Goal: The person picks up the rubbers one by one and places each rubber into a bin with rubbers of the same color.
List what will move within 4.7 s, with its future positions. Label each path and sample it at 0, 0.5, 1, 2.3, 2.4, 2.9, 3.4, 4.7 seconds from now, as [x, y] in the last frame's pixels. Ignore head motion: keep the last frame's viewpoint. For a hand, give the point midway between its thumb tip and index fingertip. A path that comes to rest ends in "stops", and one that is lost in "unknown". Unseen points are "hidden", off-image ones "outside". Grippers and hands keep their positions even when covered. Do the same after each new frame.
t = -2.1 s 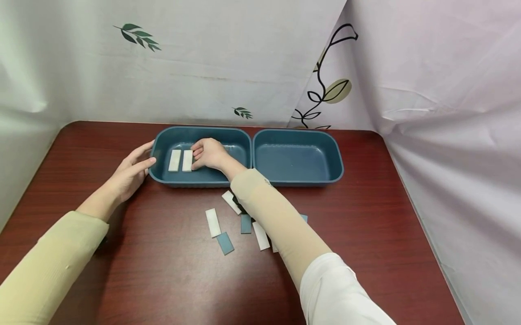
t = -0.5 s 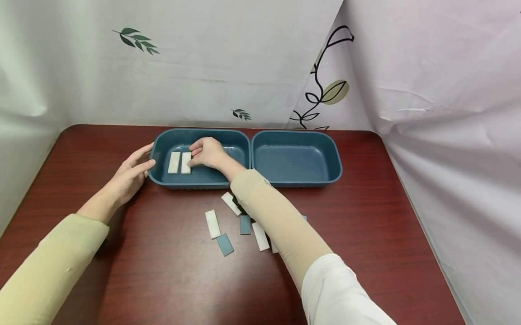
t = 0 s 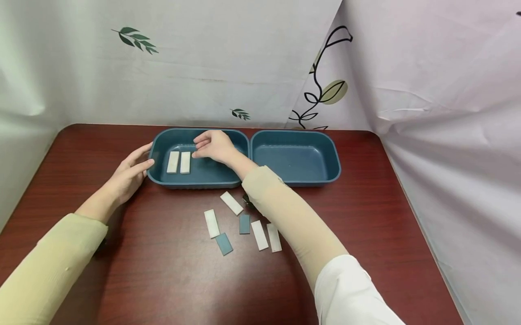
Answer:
right hand: [187, 148] [193, 146] [209, 152] [247, 195] [249, 198] [259, 212] [263, 225] [268, 236]

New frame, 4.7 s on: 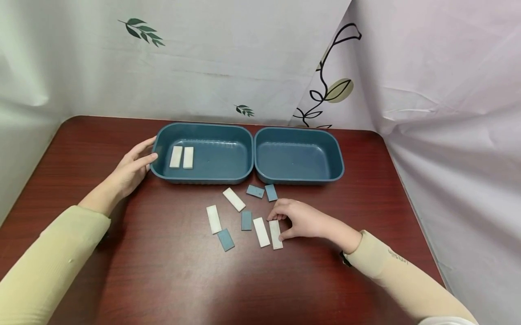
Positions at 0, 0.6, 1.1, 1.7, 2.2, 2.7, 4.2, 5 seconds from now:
white rectangular eraser: [276, 235] [276, 234] [277, 236] [277, 237] [275, 232] [269, 218] [253, 182] [239, 167]
right hand: [271, 233] [271, 234] [271, 232] [271, 231] [268, 225] [262, 210] [248, 171] [232, 155]

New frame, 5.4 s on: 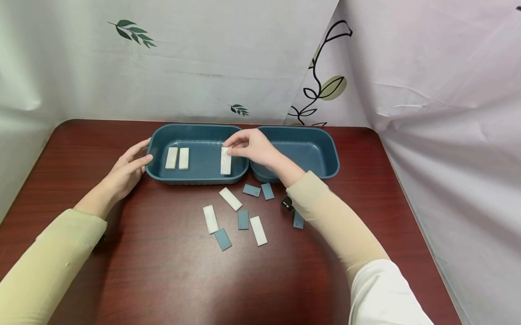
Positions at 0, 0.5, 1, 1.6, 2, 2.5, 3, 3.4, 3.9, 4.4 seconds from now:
white rectangular eraser: [225, 161] [220, 156] [214, 155] [208, 156] [205, 156] [203, 158] [200, 157] stops
right hand: [220, 149] [215, 145] [208, 143] [202, 144] [198, 145] [195, 146] [193, 146] [191, 146] [192, 148] [192, 151]

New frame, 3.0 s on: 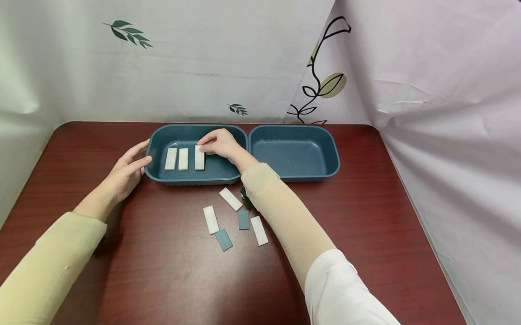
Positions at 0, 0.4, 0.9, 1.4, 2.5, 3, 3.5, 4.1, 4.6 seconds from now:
right hand: [192, 146] [190, 146] [191, 148] [191, 152] [190, 158] [189, 158] [188, 158] [188, 157] [187, 148]

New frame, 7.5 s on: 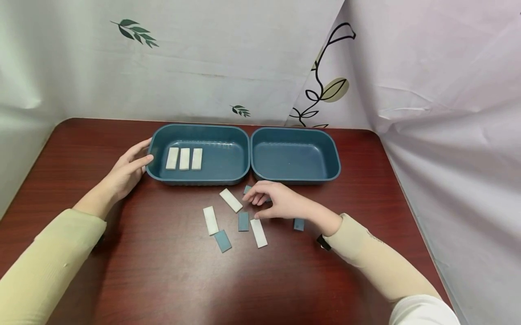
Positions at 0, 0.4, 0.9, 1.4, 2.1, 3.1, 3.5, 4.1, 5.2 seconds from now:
white rectangular eraser: [259, 233] [259, 233] [259, 233] [259, 232] [259, 232] [259, 234] [259, 235] [253, 226] [241, 190]
right hand: [244, 211] [250, 221] [252, 227] [253, 232] [253, 234] [249, 228] [249, 226] [244, 218] [233, 179]

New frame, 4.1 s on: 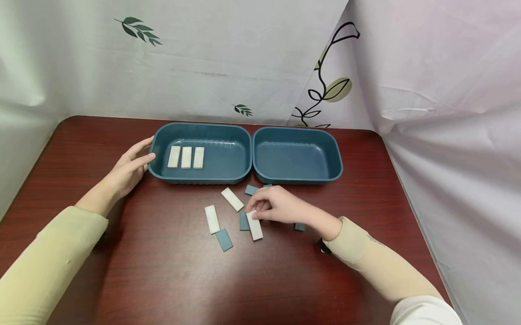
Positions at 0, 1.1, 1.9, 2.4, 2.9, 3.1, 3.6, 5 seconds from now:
white rectangular eraser: [255, 226] [243, 189] [227, 163] [222, 157] [219, 155] [217, 155] [214, 156] [211, 156]
right hand: [246, 217] [235, 178] [220, 150] [215, 145] [212, 143] [211, 142] [207, 143] [203, 145]

